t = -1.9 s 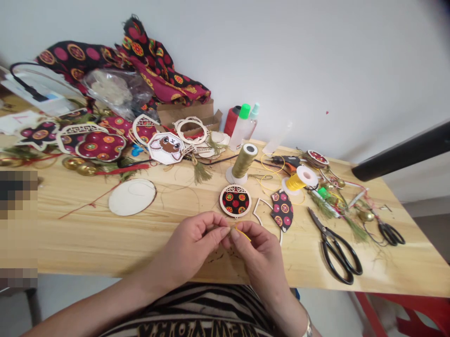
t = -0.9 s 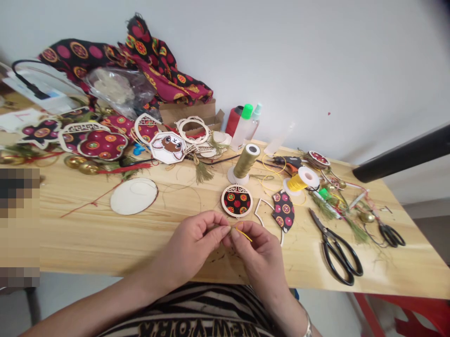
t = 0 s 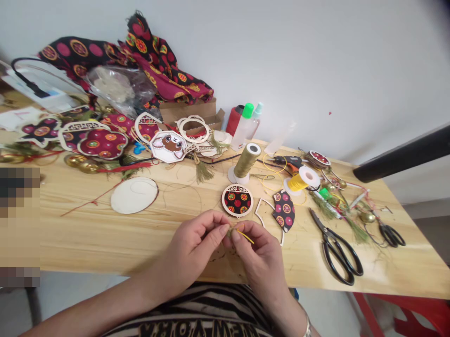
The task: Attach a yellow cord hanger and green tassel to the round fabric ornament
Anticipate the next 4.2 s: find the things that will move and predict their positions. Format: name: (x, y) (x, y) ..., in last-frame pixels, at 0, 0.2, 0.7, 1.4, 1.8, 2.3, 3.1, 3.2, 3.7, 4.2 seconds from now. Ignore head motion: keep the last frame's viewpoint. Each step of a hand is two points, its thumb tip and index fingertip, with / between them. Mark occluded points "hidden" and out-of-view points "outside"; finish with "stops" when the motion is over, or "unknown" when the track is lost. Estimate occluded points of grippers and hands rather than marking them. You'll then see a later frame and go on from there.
right hand: (233, 232)/(234, 239) (232, 231)/(232, 240) (232, 231)/(234, 239) (232, 233)/(233, 239) (231, 234)/(232, 240) (231, 233)/(233, 239) (231, 233)/(232, 238) (232, 234)/(233, 237) (237, 232)/(233, 228) (237, 235)/(237, 222)

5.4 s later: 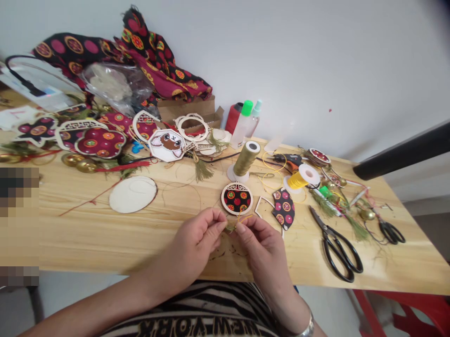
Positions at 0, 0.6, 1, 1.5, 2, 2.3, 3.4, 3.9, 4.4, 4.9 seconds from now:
green tassel with yellow cord loop: (230, 226) (230, 228) (228, 228) (228, 228) (228, 225) (238, 222) (238, 223) (232, 223) (239, 222) (239, 225)
left hand: (226, 221)/(225, 232) (224, 219)/(230, 223) (222, 216)/(229, 219) (223, 215)/(228, 220) (200, 194)/(203, 183) (228, 227)/(239, 223) (221, 224)/(235, 228) (229, 225)/(236, 209) (234, 226)/(242, 227) (229, 228)/(239, 228)
right hand: (237, 224)/(236, 232) (236, 226)/(236, 232) (236, 228)/(237, 237) (236, 227)/(238, 237) (245, 222)/(246, 230) (244, 219)/(244, 226) (237, 230)/(242, 210) (240, 224)/(238, 226) (246, 216)/(243, 222) (255, 235)/(250, 224)

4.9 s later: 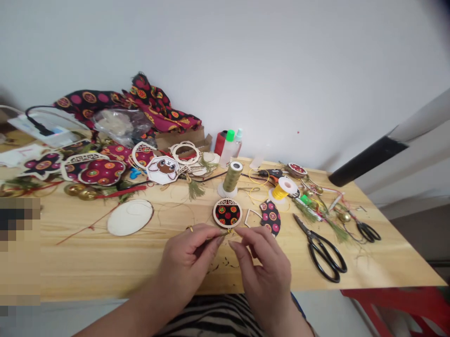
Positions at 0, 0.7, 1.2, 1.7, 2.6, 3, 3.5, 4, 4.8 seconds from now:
green tassel with yellow cord loop: (228, 233) (236, 281) (253, 242) (261, 225) (248, 233) (237, 233) (231, 226) (228, 226) (225, 227)
left hand: (220, 238)/(229, 237) (225, 285)/(234, 269) (250, 245)/(252, 236) (258, 231)/(259, 227) (244, 235)/(245, 234) (232, 233)/(237, 234) (225, 228)/(229, 228) (221, 227)/(226, 228) (219, 226)/(222, 230)
right hand: (241, 241)/(236, 231) (252, 293)/(242, 298) (263, 251)/(258, 250) (268, 236)/(264, 235) (262, 242)/(255, 244) (245, 243)/(237, 247) (239, 235)/(231, 242) (238, 230)/(231, 236) (234, 234)/(228, 240)

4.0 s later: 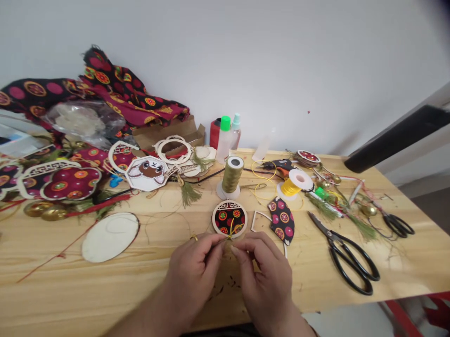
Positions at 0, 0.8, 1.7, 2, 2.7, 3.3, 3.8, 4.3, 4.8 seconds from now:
green tassel with yellow cord loop: (229, 240) (226, 240) (224, 232) (225, 210) (232, 208) (231, 213) (225, 210) (226, 211) (225, 215)
left hand: (222, 242)/(228, 240) (219, 238)/(224, 242) (220, 230)/(220, 243) (225, 207)/(224, 217) (216, 199)/(221, 191) (233, 222)/(239, 228) (225, 211)/(232, 214) (223, 212)/(229, 219) (221, 215)/(228, 219)
right hand: (242, 246)/(234, 255) (239, 248)/(231, 257) (243, 239)/(233, 248) (231, 208)/(220, 213) (235, 206)/(236, 209) (231, 212)/(231, 212) (226, 216)/(224, 222) (232, 215)/(225, 227) (233, 223)/(236, 241)

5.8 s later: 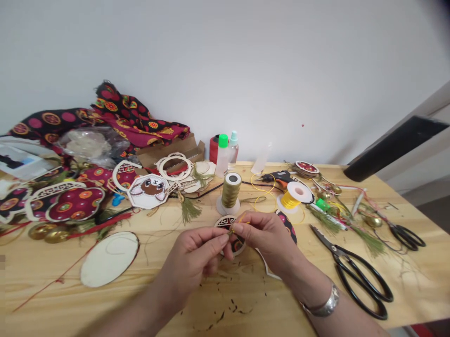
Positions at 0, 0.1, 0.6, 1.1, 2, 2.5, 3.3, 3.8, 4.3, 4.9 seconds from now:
green tassel with yellow cord loop: (230, 231) (229, 231) (231, 231) (225, 227) (223, 236) (220, 236) (216, 239) (226, 227) (228, 230) (230, 230)
left hand: (230, 234)/(233, 250) (229, 232)/(232, 249) (231, 234)/(233, 243) (227, 228)/(225, 232) (224, 231)/(222, 240) (230, 241)/(227, 249) (218, 232)/(222, 242) (224, 231)/(230, 236) (226, 234)/(235, 244) (228, 233)/(230, 247)
right hand: (231, 226)/(233, 237) (231, 226)/(233, 238) (229, 226)/(230, 235) (227, 237)/(222, 249) (234, 259)/(220, 249) (230, 264)/(217, 261) (237, 233)/(231, 237) (236, 221)/(235, 232) (232, 225)/(234, 231) (237, 217)/(235, 212)

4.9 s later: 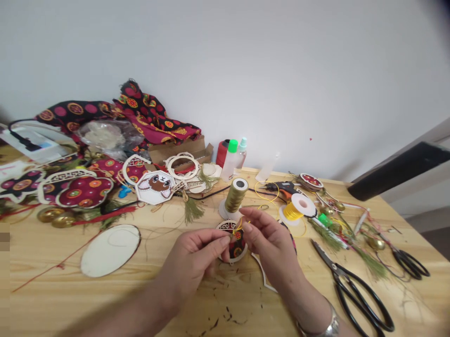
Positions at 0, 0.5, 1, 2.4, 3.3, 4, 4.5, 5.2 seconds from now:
left hand: (231, 238)/(232, 251) (227, 234)/(230, 242) (226, 235)/(230, 241) (230, 237)/(233, 246) (227, 236)/(230, 247) (230, 238)/(229, 246) (229, 237)/(230, 249) (231, 241)/(235, 246)
right hand: (242, 222)/(240, 217) (228, 237)/(233, 247) (227, 247)/(226, 258) (230, 235)/(234, 242) (232, 234)/(230, 238) (231, 235)/(229, 239) (235, 229)/(237, 237) (238, 225)/(244, 239)

